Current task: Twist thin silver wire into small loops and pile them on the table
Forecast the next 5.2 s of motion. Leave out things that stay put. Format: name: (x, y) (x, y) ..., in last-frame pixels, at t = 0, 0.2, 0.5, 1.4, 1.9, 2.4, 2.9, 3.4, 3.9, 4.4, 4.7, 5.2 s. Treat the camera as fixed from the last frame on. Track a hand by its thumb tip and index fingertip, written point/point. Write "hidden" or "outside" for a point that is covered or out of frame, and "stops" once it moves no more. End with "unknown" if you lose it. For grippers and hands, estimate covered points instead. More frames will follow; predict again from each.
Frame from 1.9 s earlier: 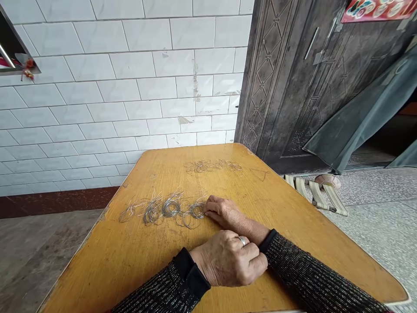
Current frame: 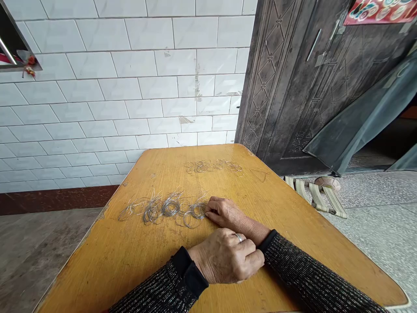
thin silver wire piece: hidden hidden (207, 201) (211, 196) (216, 192) (216, 192) (219, 195) (219, 192) (221, 195) (219, 196) (222, 199) (220, 196)
left hand: (255, 257)/(249, 263) (257, 258)/(249, 262) (254, 255)/(248, 258) (213, 194)/(211, 195) (214, 197)/(215, 200) (212, 194)/(212, 199) (216, 196)/(214, 200) (218, 199)/(217, 199) (220, 199)/(219, 202) (218, 199)/(218, 201) (220, 200)/(222, 203) (215, 197)/(215, 196)
right hand: (208, 213)/(210, 218) (210, 210)/(211, 214) (212, 200)/(215, 205) (221, 197)/(216, 199) (221, 194)/(223, 200) (222, 196)/(218, 199) (224, 191)/(225, 194) (224, 188)/(224, 195) (223, 196)/(226, 200) (223, 201)/(223, 203) (220, 200)/(223, 205) (222, 193)/(225, 200)

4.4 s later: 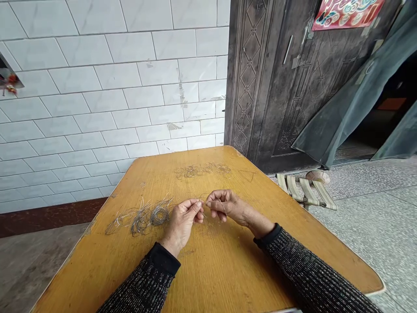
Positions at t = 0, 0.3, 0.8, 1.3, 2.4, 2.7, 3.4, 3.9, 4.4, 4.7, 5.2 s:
thin silver wire piece: (205, 201) (208, 204) (206, 201) (203, 203) (204, 203) (205, 202) (205, 204) (202, 205) (203, 207) (209, 211) (207, 206)
left hand: (203, 204)/(204, 206) (205, 205)/(208, 207) (201, 203)/(201, 201) (199, 202)/(197, 206) (201, 204)/(199, 207) (200, 203)/(199, 205) (202, 204)/(201, 211) (197, 202)/(195, 209) (199, 206)/(197, 214) (206, 214)/(205, 220) (205, 209)/(203, 214)
right hand: (207, 206)/(209, 208) (205, 206)/(209, 210) (206, 198)/(210, 205) (205, 201)/(208, 209) (206, 206)/(206, 209) (206, 205)/(206, 208) (206, 208)/(205, 211) (204, 205)/(202, 198) (210, 215)/(208, 211) (212, 210)/(216, 209) (212, 192)/(210, 195)

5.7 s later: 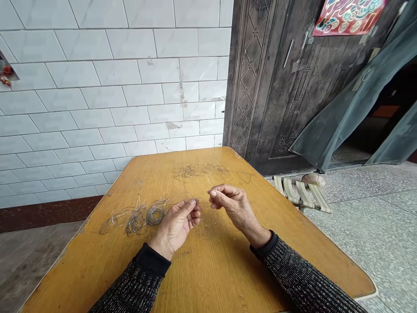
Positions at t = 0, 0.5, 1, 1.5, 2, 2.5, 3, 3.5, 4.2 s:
thin silver wire piece: (204, 201) (203, 199) (199, 203) (205, 202) (210, 219) (210, 222) (208, 221) (207, 222) (205, 211)
left hand: (196, 203)/(197, 203) (195, 203)/(196, 205) (194, 202)/(193, 203) (199, 205)/(201, 206) (210, 222)/(211, 226) (211, 228)/(211, 229) (211, 229)/(210, 230) (211, 229)/(210, 232) (206, 215)/(206, 219)
right hand: (211, 192)/(210, 197) (208, 197)/(209, 204) (204, 203)/(205, 211) (214, 191)/(210, 189) (220, 213)/(213, 215) (222, 215)/(214, 221) (213, 213)/(207, 215) (207, 211)/(207, 214) (206, 194)/(212, 205)

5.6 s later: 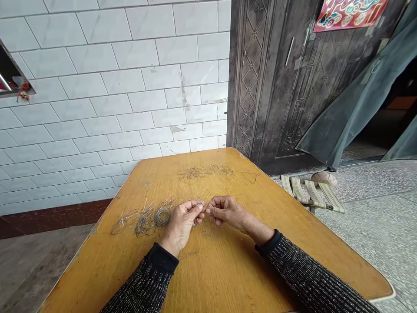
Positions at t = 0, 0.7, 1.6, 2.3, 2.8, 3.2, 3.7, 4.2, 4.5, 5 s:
thin silver wire piece: (205, 211) (204, 216) (207, 208) (207, 212) (207, 214) (208, 218) (208, 216) (209, 221) (206, 222) (207, 214)
left hand: (205, 206)/(206, 206) (203, 204)/(202, 203) (206, 207)/(201, 205) (204, 207)/(199, 207) (202, 205)/(199, 207) (204, 207)/(202, 209) (204, 207)/(201, 210) (199, 200)/(202, 207) (199, 200)/(199, 208) (196, 198)/(204, 205)
right hand: (204, 211)/(211, 214) (206, 214)/(212, 217) (206, 213)/(213, 215) (205, 211)/(212, 217) (207, 208)/(210, 217) (207, 210)/(210, 217) (206, 207)/(212, 215) (206, 219)/(214, 221) (202, 220)/(212, 221) (205, 208)/(213, 216)

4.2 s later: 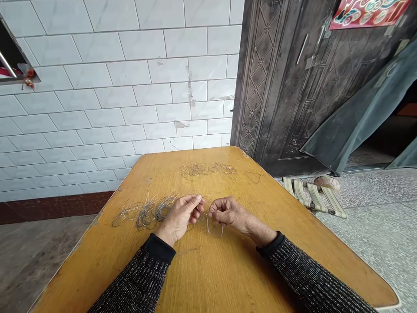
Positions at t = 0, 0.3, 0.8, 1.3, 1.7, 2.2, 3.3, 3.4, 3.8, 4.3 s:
thin silver wire piece: (211, 218) (208, 219) (209, 211) (203, 206) (202, 199) (202, 206) (203, 204) (204, 204) (208, 200) (185, 176)
left hand: (202, 197)/(204, 204) (201, 197)/(201, 205) (198, 194)/(206, 202) (194, 192)/(196, 197) (190, 192)/(191, 192) (193, 194)/(194, 195) (197, 198)/(197, 193) (197, 199)/(195, 193) (200, 206)/(205, 203) (222, 236)/(222, 241)
right hand: (208, 216)/(216, 219) (204, 217)/(214, 219) (208, 205)/(216, 213) (207, 207)/(210, 217) (208, 202)/(213, 213) (209, 203)/(212, 211) (207, 205)/(210, 215) (208, 204)/(211, 213) (211, 193)/(214, 202) (189, 173)/(187, 177)

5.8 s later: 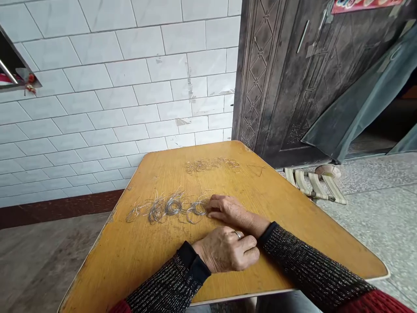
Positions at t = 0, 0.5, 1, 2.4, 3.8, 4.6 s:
left hand: (249, 248)/(247, 256) (221, 216)/(234, 217) (193, 192)/(196, 188) (209, 191)/(207, 192) (212, 193)/(207, 193) (214, 195)/(210, 193)
right hand: (209, 213)/(208, 214) (210, 211)/(210, 214) (218, 190)/(217, 194) (220, 189)/(222, 196) (222, 195)/(222, 195) (218, 197)/(219, 199)

